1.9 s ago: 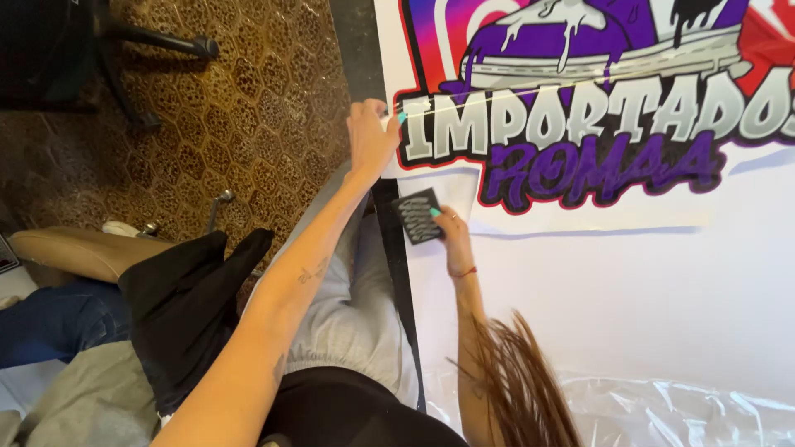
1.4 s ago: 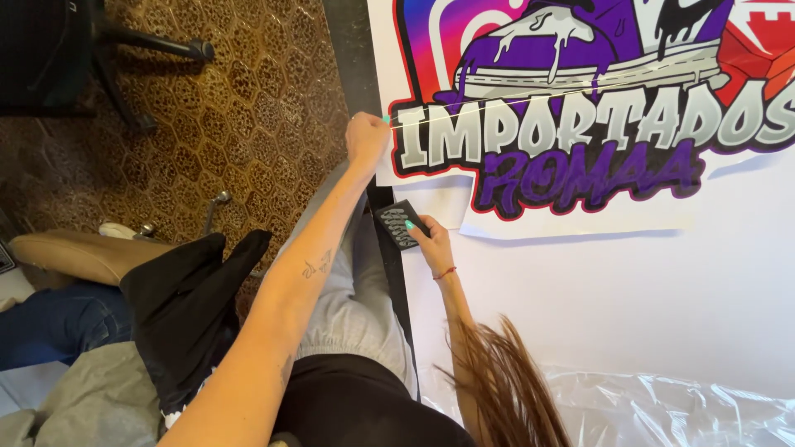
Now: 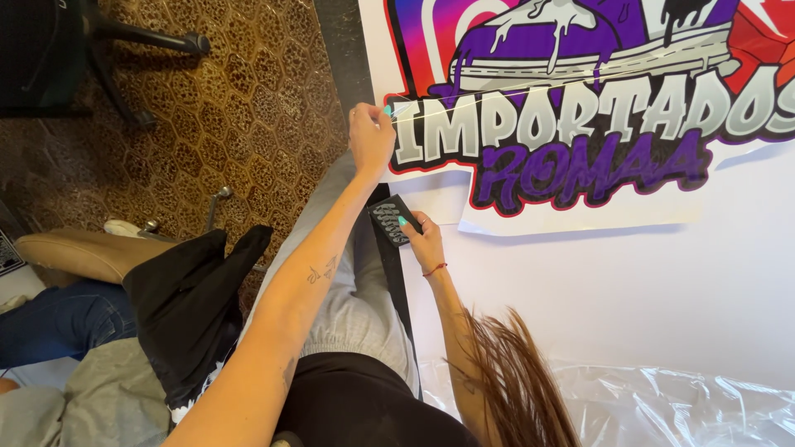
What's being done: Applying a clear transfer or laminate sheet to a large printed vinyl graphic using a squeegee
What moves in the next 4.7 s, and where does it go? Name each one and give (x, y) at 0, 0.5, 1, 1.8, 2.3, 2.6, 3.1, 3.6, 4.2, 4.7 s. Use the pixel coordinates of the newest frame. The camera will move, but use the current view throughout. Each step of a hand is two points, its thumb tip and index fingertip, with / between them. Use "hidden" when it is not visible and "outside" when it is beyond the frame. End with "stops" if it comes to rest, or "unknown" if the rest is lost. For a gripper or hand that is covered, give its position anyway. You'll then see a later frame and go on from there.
black squeegee with grey pattern: (395, 221) (416, 218) (496, 70) (480, 38) (438, 56) (416, 66) (404, 75) (389, 90) (420, 66) (424, 84)
white backing paper: (540, 225) (540, 225) (540, 225) (499, 204) (497, 204) (497, 203) (499, 205) (499, 205) (515, 202) (518, 203)
left hand: (382, 118)/(380, 119) (378, 124)/(375, 123) (387, 141)/(369, 137) (400, 193)/(393, 195) (403, 195)/(394, 198) (403, 196)/(392, 196) (407, 198)/(392, 194) stops
right hand: (399, 219)/(398, 214) (418, 235)/(426, 197) (505, 79)/(509, 63) (479, 40)/(481, 19) (437, 57)/(442, 38) (420, 67)/(420, 48) (410, 76)/(407, 58) (403, 90)/(392, 80) (440, 55)/(425, 57) (457, 70)/(441, 71)

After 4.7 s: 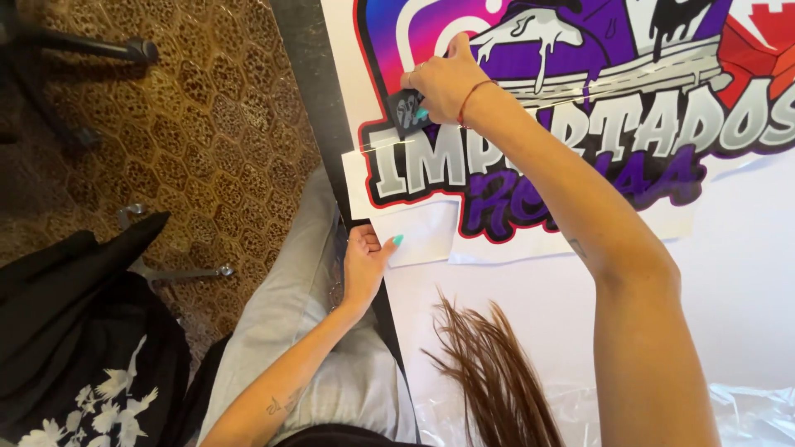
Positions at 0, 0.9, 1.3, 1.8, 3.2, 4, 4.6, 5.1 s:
black squeegee with grey pattern: (407, 112) (579, 356) (525, 348) (572, 283) (645, 285) (624, 273) (634, 293) (625, 294)
white backing paper: (522, 251) (537, 268) (534, 262) (546, 265) (557, 259) (550, 267) (572, 277) (558, 286)
left hand: (398, 238)/(380, 232) (409, 252)/(390, 241) (411, 256)/(404, 250) (432, 262)/(434, 260) (620, 7)/outside outside (595, 0)/outside (603, 1)/outside
right hand: (444, 97)/(426, 98) (612, 361)/(584, 338) (545, 319)/(538, 302) (633, 258)/(595, 240) (659, 267)/(642, 264) (640, 264)/(639, 257) (645, 269)/(643, 270) (639, 268)/(637, 263)

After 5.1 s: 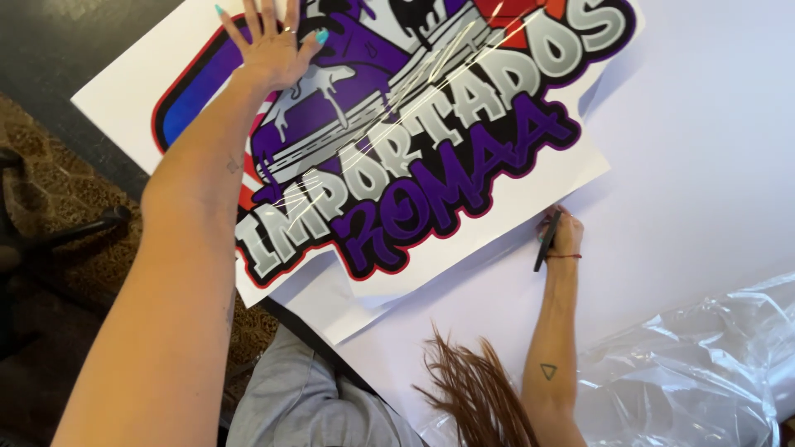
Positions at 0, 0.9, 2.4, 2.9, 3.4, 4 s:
black squeegee with grey pattern: (547, 240) (410, 172) (409, 43) (444, 18) outside outside
white backing paper: (478, 261) (448, 259) stops
left hand: (320, 33)/outside (328, 47)/outside (295, 32)/outside (296, 31)/outside (292, 40)/(319, 6) (293, 44)/(321, 7)
right hand: (546, 210)/(546, 205) (400, 184)/(402, 173) (411, 34)/(399, 64) (448, 5)/(429, 43) outside outside

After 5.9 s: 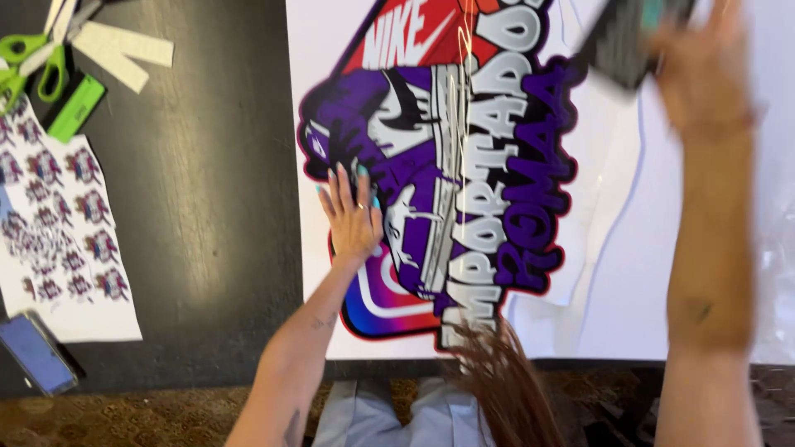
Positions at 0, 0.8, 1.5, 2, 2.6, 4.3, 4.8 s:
black squeegee with grey pattern: hidden (532, 320) (409, 265) (428, 82) (423, 51) hidden hidden
white backing paper: (602, 211) (602, 211) (590, 208) (624, 210) (627, 194) stops
left hand: (377, 208)/(365, 172) (549, 386)/(535, 350) (411, 276)/(400, 273) (421, 81)/(417, 96) (417, 45)/(412, 61) unknown

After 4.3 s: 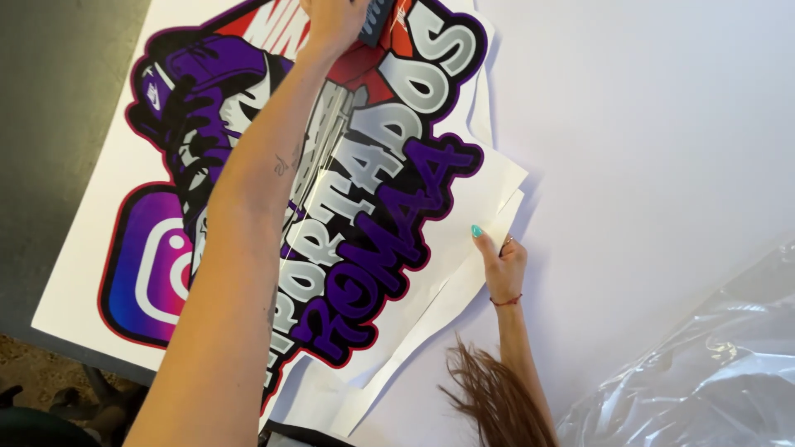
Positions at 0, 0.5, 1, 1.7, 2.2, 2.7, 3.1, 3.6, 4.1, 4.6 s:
black squeegee with grey pattern: hidden hidden (352, 30) (361, 45) (328, 62) (318, 71) (318, 85) (319, 109) (313, 91) (328, 57)
right hand: (471, 225)/(476, 244) (472, 223)/(476, 240) (477, 227)/(478, 231) (476, 227)/(482, 247) (476, 226)/(477, 231) (478, 229)/(479, 226) (477, 228)/(477, 233) (476, 228)/(490, 253) (477, 228)/(505, 259) (478, 229)/(482, 245)

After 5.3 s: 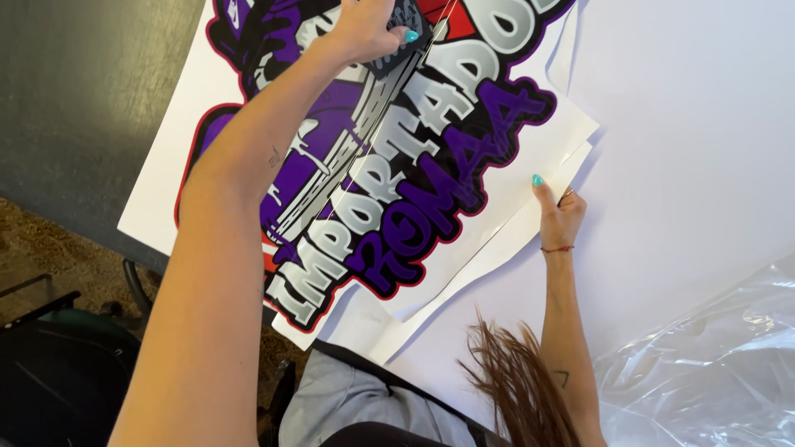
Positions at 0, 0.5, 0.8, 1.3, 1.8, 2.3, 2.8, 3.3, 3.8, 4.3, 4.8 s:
black squeegee with grey pattern: (400, 35) (394, 68) (368, 85) (325, 111) (353, 128) (277, 165) (288, 230) (250, 247) (271, 267) (257, 250) (276, 255)
left hand: (408, 32)/(399, 6) (398, 59)/(381, 52) unknown
right hand: (536, 179)/(540, 198) (531, 179)/(535, 192) (530, 180)/(533, 191) (526, 180)/(532, 185) (522, 184)/(525, 184) (523, 183)/(529, 175) (529, 177)/(554, 199) (525, 178)/(541, 192) (530, 175)/(561, 199) (527, 177)/(533, 180) (525, 179)/(531, 173)

